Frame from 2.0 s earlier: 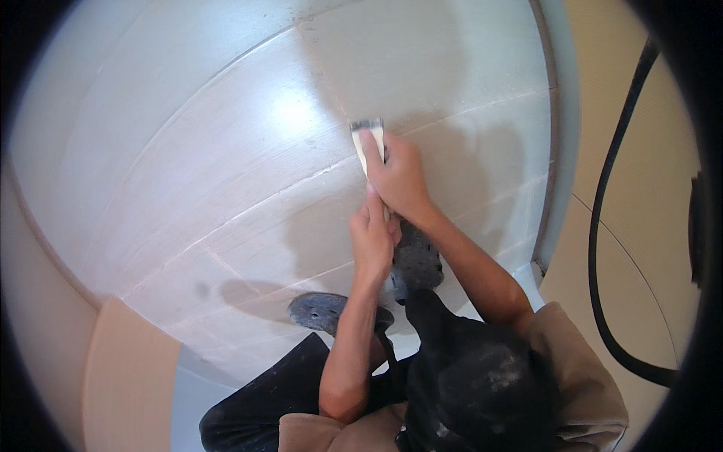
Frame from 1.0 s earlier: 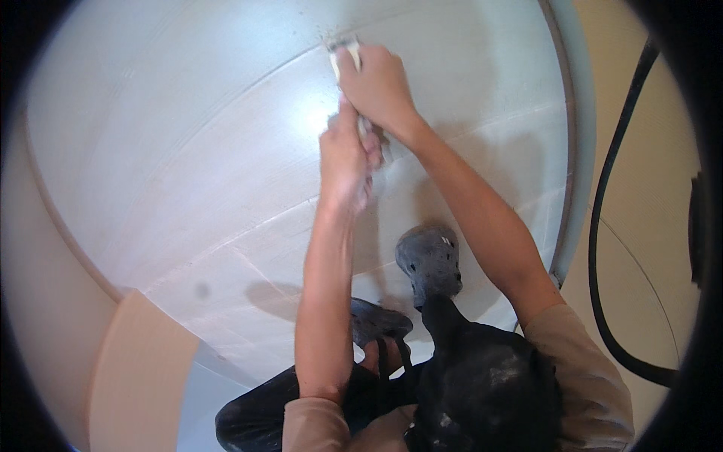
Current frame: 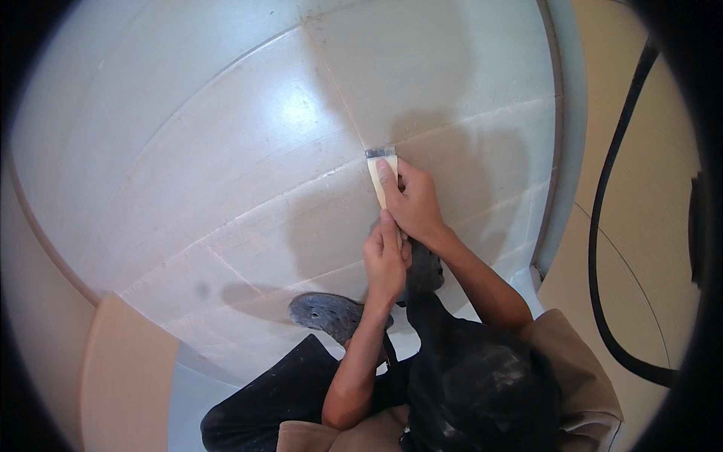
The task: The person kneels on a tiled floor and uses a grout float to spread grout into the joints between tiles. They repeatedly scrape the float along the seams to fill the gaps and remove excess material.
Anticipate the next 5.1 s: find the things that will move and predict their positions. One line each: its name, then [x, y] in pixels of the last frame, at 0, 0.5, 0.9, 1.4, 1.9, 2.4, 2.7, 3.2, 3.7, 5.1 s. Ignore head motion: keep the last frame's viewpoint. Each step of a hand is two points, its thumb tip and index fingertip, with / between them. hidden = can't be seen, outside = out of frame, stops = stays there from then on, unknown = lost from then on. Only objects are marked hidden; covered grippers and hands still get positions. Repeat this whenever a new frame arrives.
cream-handled scraper: [387, 194] [382, 193] [372, 187] [369, 198] [343, 132] [318, 81] [393, 140] [389, 94] [397, 109] [399, 115]
left hand: [381, 214]/[404, 233] [373, 205]/[396, 232] [366, 200]/[381, 234] [359, 201]/[378, 232] [336, 145]/[354, 176] [308, 88]/[335, 126] [394, 198]/[395, 201] [325, 111]/[324, 96] [332, 118]/[331, 113] [330, 120]/[335, 113]
right hand: [378, 166]/[383, 184] [375, 161]/[380, 179] [367, 159]/[370, 174] [358, 157]/[362, 172] [332, 94]/[342, 112] [313, 45]/[325, 67] [375, 102]/[375, 128] [341, 111]/[358, 101] [349, 128]/[362, 113] [352, 130]/[363, 112]

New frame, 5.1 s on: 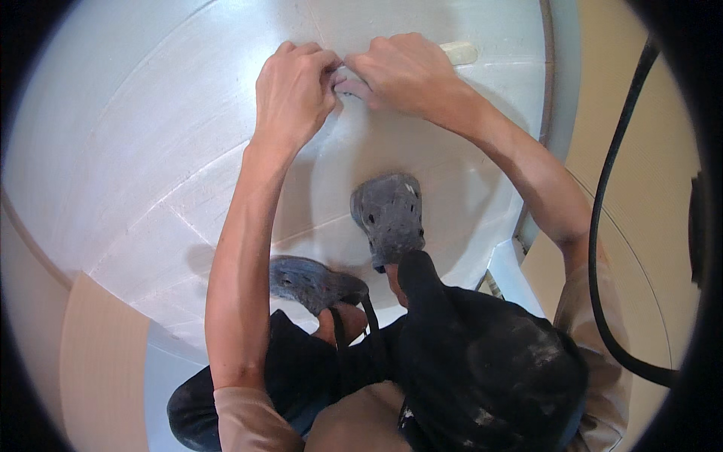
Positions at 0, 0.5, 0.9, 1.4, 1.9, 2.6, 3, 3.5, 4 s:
cream-handled scraper: [403, 67] [403, 65] [413, 80] [422, 67] [487, 61] [479, 39] [514, 14] hidden [502, 2]
left hand: [324, 68]/[330, 61] [319, 69]/[327, 60] [309, 84]/[300, 81] [219, 89]/[205, 94] unknown
right hand: [348, 80]/[362, 63] [341, 81]/[357, 58] [380, 76]/[389, 66] [413, 55]/[410, 48] [481, 55]/[485, 38] [469, 28]/[475, 31] [511, 5]/[508, 12] unknown

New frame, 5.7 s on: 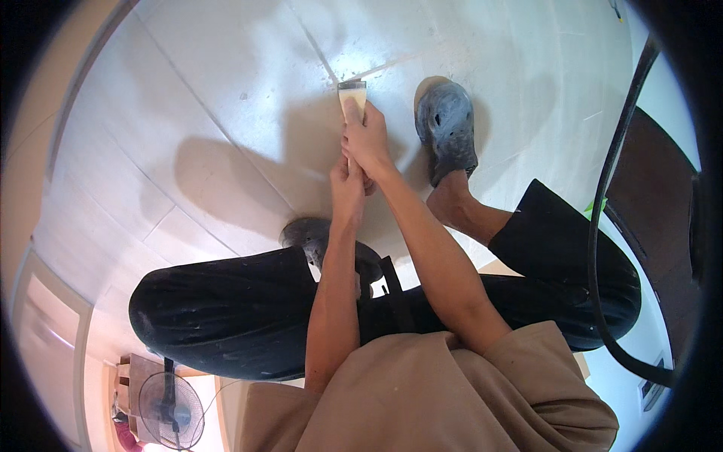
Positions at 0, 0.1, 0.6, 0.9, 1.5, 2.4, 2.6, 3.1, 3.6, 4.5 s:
cream-handled scraper: [356, 128] [354, 128] [314, 139] [315, 139] [289, 92] [290, 101] [274, 83] [274, 91] [248, 73] [208, 40]
left hand: [351, 147]/[367, 159] [353, 148]/[367, 155] [311, 157]/[331, 171] [310, 156]/[331, 169] [280, 119]/[307, 130] [269, 111]/[301, 133] [249, 89]/[282, 110] [252, 99]/[280, 121] [229, 87]/[256, 106] [182, 57]/[204, 83]
right hand: [349, 102]/[344, 119] [345, 103]/[343, 118] [302, 109]/[304, 130] [302, 111]/[305, 123] [279, 67]/[286, 84] [273, 66]/[276, 84] [259, 52]/[259, 73] [261, 59]/[263, 79] [231, 48]/[232, 65] [191, 21]/[204, 27]

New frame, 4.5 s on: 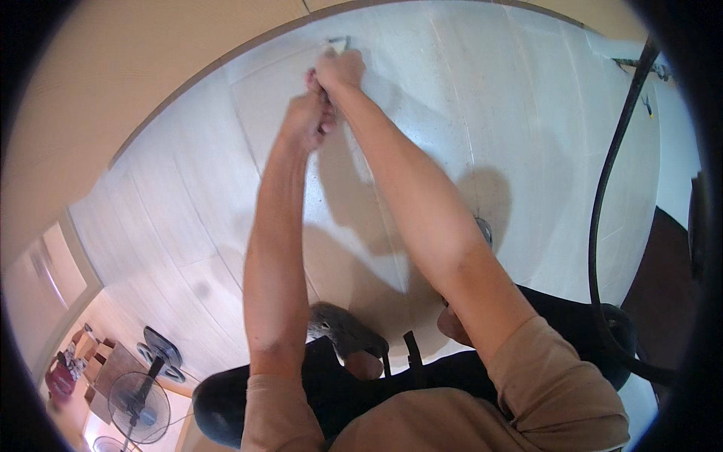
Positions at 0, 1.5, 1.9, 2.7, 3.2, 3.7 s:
cream-handled scraper: [332, 72] [381, 153] [399, 237] [386, 190] [393, 199] [404, 225]
left hand: [313, 73]/[323, 101] [375, 167]/[394, 186] [384, 245]/[402, 259] [376, 205]/[391, 217] [385, 214]/[399, 231] [396, 238]/[410, 254]
right hand: [321, 52]/[326, 63] [376, 122]/[365, 144] [394, 215]/[388, 227] [379, 165]/[382, 176] [388, 176]/[392, 185] [398, 201]/[402, 209]

